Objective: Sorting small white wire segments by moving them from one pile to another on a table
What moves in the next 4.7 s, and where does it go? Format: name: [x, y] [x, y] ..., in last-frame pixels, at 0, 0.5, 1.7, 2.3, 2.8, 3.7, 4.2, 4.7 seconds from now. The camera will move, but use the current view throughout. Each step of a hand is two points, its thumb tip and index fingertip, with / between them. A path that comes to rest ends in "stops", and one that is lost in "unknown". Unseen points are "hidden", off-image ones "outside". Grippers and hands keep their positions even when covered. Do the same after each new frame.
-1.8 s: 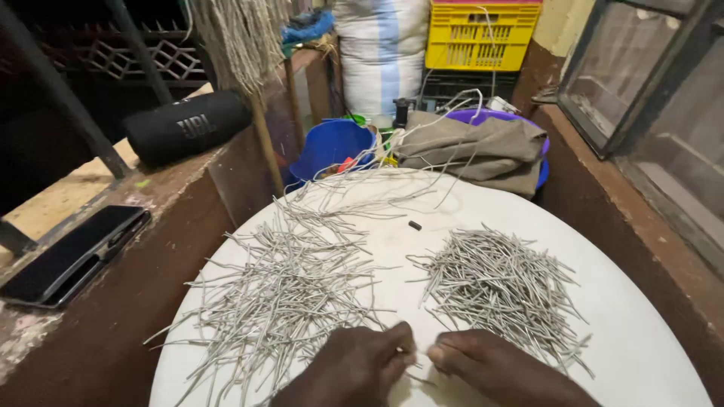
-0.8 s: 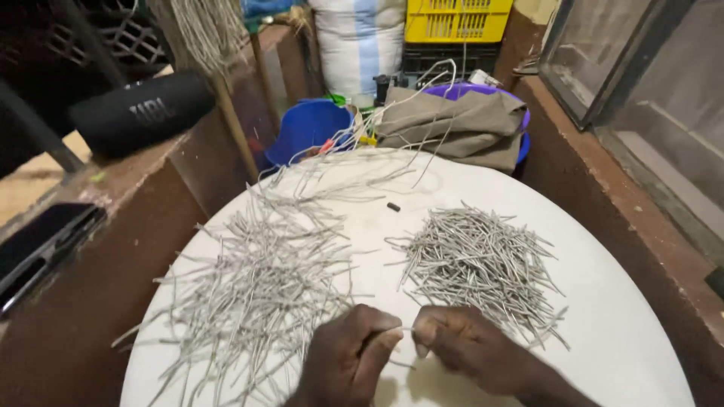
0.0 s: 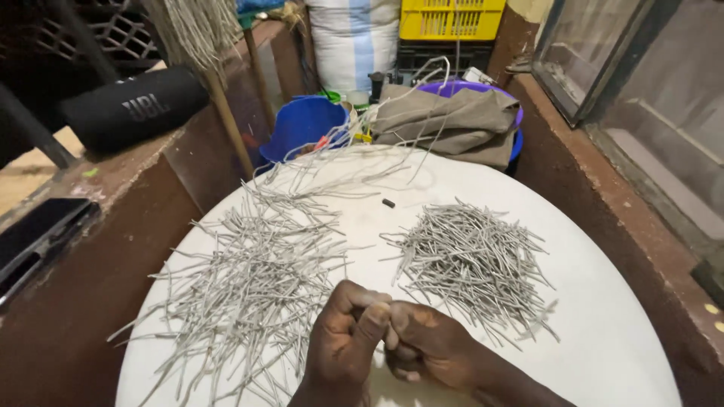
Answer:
thin white wire segment: [391, 305] [399, 318] [396, 299] hidden hidden hidden hidden hidden
thin white wire segment: hidden hidden hidden hidden [320, 294] [395, 302] [404, 307] [404, 325]
left hand: [386, 312]/[388, 314] [393, 321]/[394, 325] [395, 308]/[409, 292] [295, 301]/[308, 298] [312, 299]/[310, 297] [368, 312]/[380, 301] [391, 313]/[391, 317] [393, 336]/[394, 345]
right hand: [396, 319]/[399, 344] [408, 339]/[400, 338] [406, 307]/[397, 306] [440, 266]/[443, 246] [422, 286]/[420, 277] [416, 299]/[417, 298] [418, 303]/[433, 324] [409, 317]/[412, 345]

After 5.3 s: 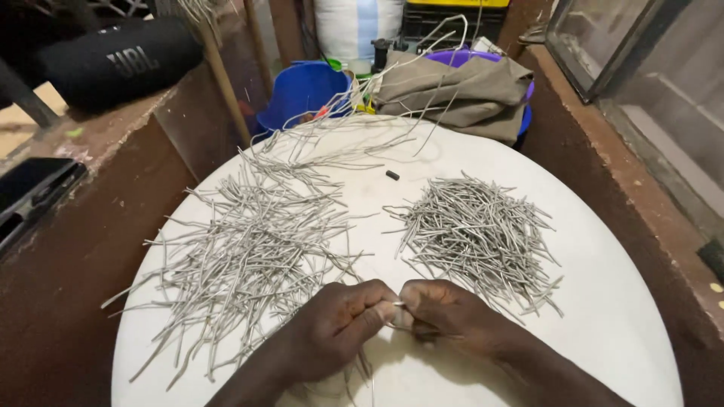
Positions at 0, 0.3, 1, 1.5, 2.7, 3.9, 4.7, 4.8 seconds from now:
thin white wire segment: [399, 304] [400, 280] [396, 272] [418, 273] [390, 272] [393, 282] [402, 311] [406, 309]
left hand: [391, 305]/[399, 320] [390, 290]/[388, 294] [389, 277]/[397, 281] [410, 283]/[426, 259] [383, 296]/[390, 270] [381, 286]/[390, 292] [385, 331]/[386, 315] [381, 324]/[388, 316]
right hand: [413, 294]/[415, 310] [412, 279]/[410, 294] [407, 278]/[406, 302] [405, 282]/[390, 290] [408, 277]/[406, 281] [402, 280]/[430, 319] [407, 310]/[448, 329] [411, 310]/[451, 332]

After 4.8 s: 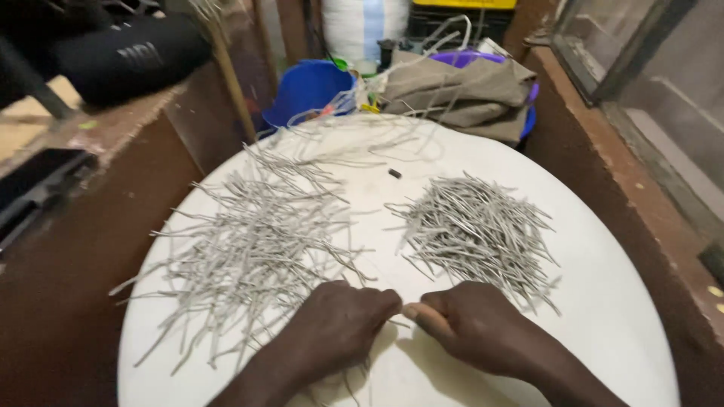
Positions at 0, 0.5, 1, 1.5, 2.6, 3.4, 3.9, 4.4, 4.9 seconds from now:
thin white wire segment: [403, 309] [395, 286] [398, 283] [401, 298] [397, 288] [407, 280] hidden hidden hidden
left hand: [378, 323]/[385, 315] [389, 300]/[388, 298] [392, 284]/[407, 286] [382, 308]/[381, 314] [386, 301]/[389, 305] [399, 283]/[419, 270] [320, 228]/[332, 214] [255, 200]/[269, 186] [225, 256]/[246, 255]
right hand: [408, 309]/[446, 331] [401, 286]/[432, 328] [420, 272]/[432, 323] [414, 294]/[434, 320] [404, 286]/[426, 325] [392, 285]/[384, 297] [471, 208]/[478, 199] [349, 340]/[349, 340] [353, 332]/[351, 327]

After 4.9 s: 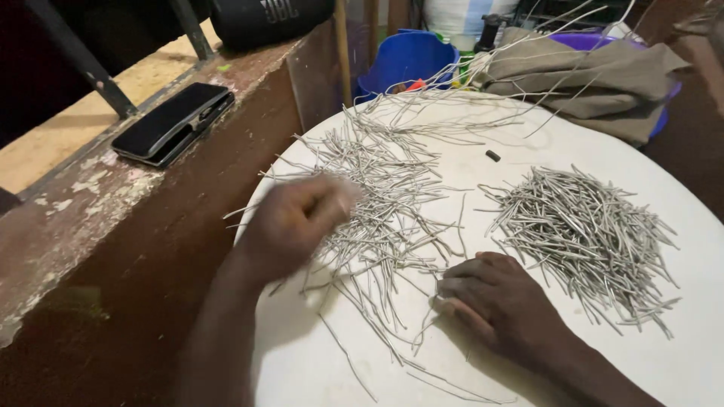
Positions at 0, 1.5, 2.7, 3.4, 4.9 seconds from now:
thin white wire segment: hidden [448, 326] [481, 271] [482, 269] [487, 296]
left hand: [340, 206]/[355, 210] [423, 223]/[430, 214] [469, 271]/[460, 275] [461, 269]/[463, 272] [473, 299]/[480, 303]
right hand: [439, 304]/[437, 300] [455, 341]/[460, 336] [498, 276]/[505, 289] [497, 271]/[495, 273] [502, 306]/[494, 311]

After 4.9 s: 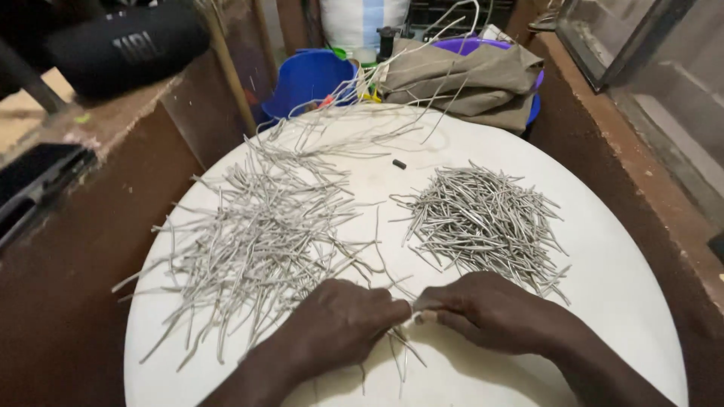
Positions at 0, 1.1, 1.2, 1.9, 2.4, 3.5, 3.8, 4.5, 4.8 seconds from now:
thin white wire segment: [412, 310] [406, 300] [416, 310] [404, 306] [412, 307] [489, 211] hidden hidden hidden
thin white wire segment: hidden hidden hidden hidden hidden hidden hidden [347, 231] [407, 272]
left hand: [399, 318]/[405, 321] [389, 308]/[402, 295] [384, 324]/[402, 314] [386, 310]/[393, 307] [383, 316]/[399, 305] [383, 277]/[383, 231] [220, 218]/[235, 192] [338, 236]/[352, 233] [394, 276]/[405, 265]
right hand: [428, 316]/[424, 322] [412, 304]/[419, 316] [434, 324]/[424, 321] [420, 311]/[412, 306] [427, 310]/[419, 306] [489, 225]/[471, 224] [491, 201]/[490, 179] [428, 255]/[422, 231] [422, 275]/[404, 254]

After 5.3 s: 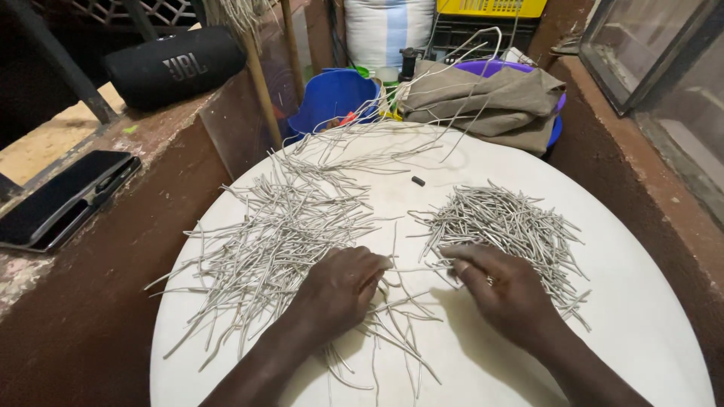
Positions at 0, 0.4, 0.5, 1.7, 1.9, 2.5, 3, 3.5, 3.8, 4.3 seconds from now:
thin white wire segment: [405, 270] [413, 281] [416, 277] [428, 280] [434, 272] [431, 270] [414, 277] [424, 320] [424, 276] [430, 296]
left hand: [378, 280]/[390, 265] [400, 285]/[396, 283] [401, 284]/[400, 283] [404, 293]/[417, 281] [425, 299]/[431, 271] [423, 297]/[428, 270] [382, 299]/[404, 277] [392, 329]/[404, 317] [408, 290]/[426, 276] [395, 306]/[415, 288]
right hand: [461, 265]/[442, 252] [433, 282]/[430, 278] [435, 279]/[433, 276] [448, 283]/[447, 296] [449, 274]/[443, 285] [443, 268]/[429, 277] [435, 289]/[429, 298] [439, 333]/[449, 339] [452, 280]/[433, 294] [482, 229]/[482, 214]

